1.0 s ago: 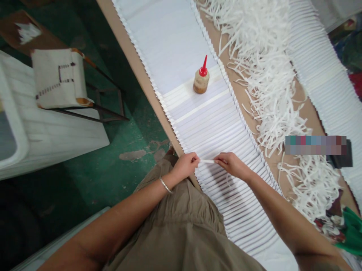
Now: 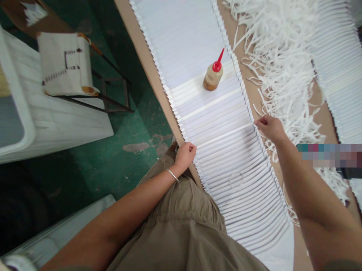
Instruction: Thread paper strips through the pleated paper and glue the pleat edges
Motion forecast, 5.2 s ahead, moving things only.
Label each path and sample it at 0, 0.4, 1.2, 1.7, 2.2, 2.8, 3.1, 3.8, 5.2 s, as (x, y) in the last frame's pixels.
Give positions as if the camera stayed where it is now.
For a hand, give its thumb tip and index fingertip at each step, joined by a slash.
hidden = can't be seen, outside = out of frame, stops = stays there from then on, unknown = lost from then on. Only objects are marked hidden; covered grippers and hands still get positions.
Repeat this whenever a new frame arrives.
white paper strip: hidden hidden hidden hidden (264, 111) (236, 155) (220, 159) (223, 139) (222, 128)
left hand: (194, 148)/(194, 152) (196, 145)/(195, 148) (195, 144)/(194, 148) (192, 146)/(192, 145) (202, 154)/(203, 152) (225, 162)/(230, 158) (206, 160)/(208, 162) (193, 147)/(194, 150) (193, 141)/(193, 145)
right hand: (255, 123)/(257, 125) (257, 121)/(257, 122) (251, 120)/(251, 121) (261, 114)/(259, 112) (266, 116)/(266, 114) (242, 157)/(241, 160) (233, 160)/(232, 163) (250, 133)/(252, 135) (250, 116)/(250, 117)

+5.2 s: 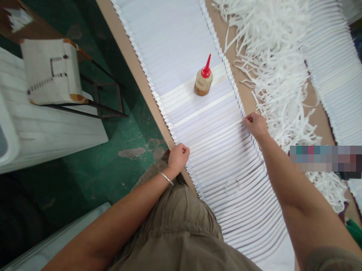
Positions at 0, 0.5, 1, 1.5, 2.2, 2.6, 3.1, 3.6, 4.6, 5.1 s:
white paper strip: hidden hidden (260, 127) (220, 177) (212, 158) (215, 142) (213, 135) (215, 132) hidden hidden
left hand: (187, 149)/(186, 153) (185, 150)/(183, 154) (190, 158)/(190, 160) (217, 175)/(215, 179) (184, 162)/(184, 166) (184, 151)/(185, 153) (185, 147)/(185, 150) (185, 146)/(184, 147) (183, 148)/(183, 146) (183, 153)/(184, 150)
right hand: (245, 120)/(245, 121) (257, 117)/(257, 117) (259, 123)/(260, 128) (224, 175)/(223, 178) (237, 156)/(237, 158) (241, 136)/(243, 137) (239, 125)/(242, 126) (241, 119)/(242, 119) (251, 110)/(251, 109) (256, 109)/(255, 109)

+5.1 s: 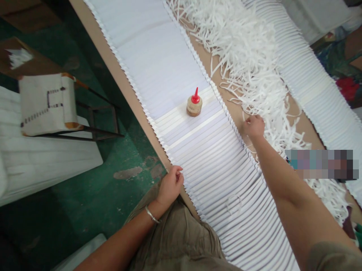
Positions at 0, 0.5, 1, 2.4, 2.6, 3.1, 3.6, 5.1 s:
white paper strip: (245, 122) (214, 183) (211, 165) (209, 144) (208, 144) (209, 144) hidden hidden
white paper strip: hidden hidden hidden hidden hidden hidden (237, 172) (206, 153)
left hand: (181, 175)/(183, 172) (208, 184)/(208, 188) (183, 174)/(183, 179) (180, 163)/(180, 167) (180, 162)/(180, 166) (179, 163)/(178, 162) (195, 176)/(199, 173) (178, 166)/(178, 171)
right hand: (246, 124)/(246, 123) (215, 185)/(212, 184) (238, 159)/(240, 161) (234, 128)/(235, 128) (233, 128)/(234, 129) (237, 129)/(238, 130) (234, 166)/(235, 167) (233, 144)/(234, 146)

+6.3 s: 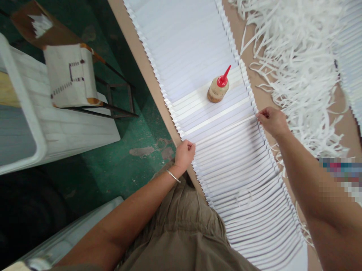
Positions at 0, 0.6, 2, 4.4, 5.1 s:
right hand: (257, 116)/(259, 117) (259, 114)/(258, 114) (259, 114)/(258, 115) outside outside

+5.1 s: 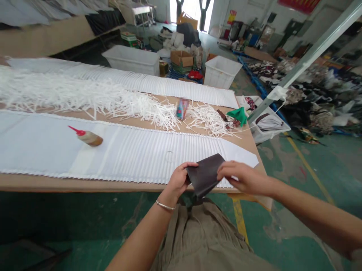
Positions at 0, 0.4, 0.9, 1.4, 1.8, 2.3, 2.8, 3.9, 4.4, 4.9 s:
black flexible sheet: (205, 175) (233, 187) (247, 177) (234, 176) (224, 158) (224, 178) (226, 147) (218, 172) hidden hidden
left hand: (196, 173)/(198, 168) (227, 179)/(232, 178) (254, 174)/(247, 173) (232, 180)/(228, 176) (240, 191)/(236, 182) (231, 184)/(222, 180) (236, 182)/(231, 172) (224, 179)/(213, 175) (218, 178)/(208, 175) (201, 177)/(190, 176)
right hand: (227, 176)/(219, 178) (236, 183)/(228, 170) (251, 179)/(249, 180) (240, 179)/(232, 173) (231, 158)/(226, 157) (230, 174)/(221, 176) (229, 145)/(226, 144) (223, 167)/(218, 166) unknown

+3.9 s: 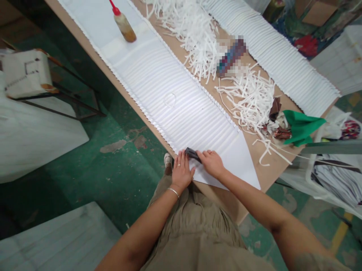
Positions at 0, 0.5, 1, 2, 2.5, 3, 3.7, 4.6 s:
black flexible sheet: (193, 155) hidden hidden (151, 112) (143, 96) (138, 92) (143, 67) (158, 51)
left hand: (194, 166)/(187, 153) (190, 160)/(181, 147) (175, 143)/(166, 131) (154, 119)/(147, 110) (146, 108)/(139, 97) (134, 95)/(127, 85) (126, 80)/(121, 72) (123, 82)/(119, 72)

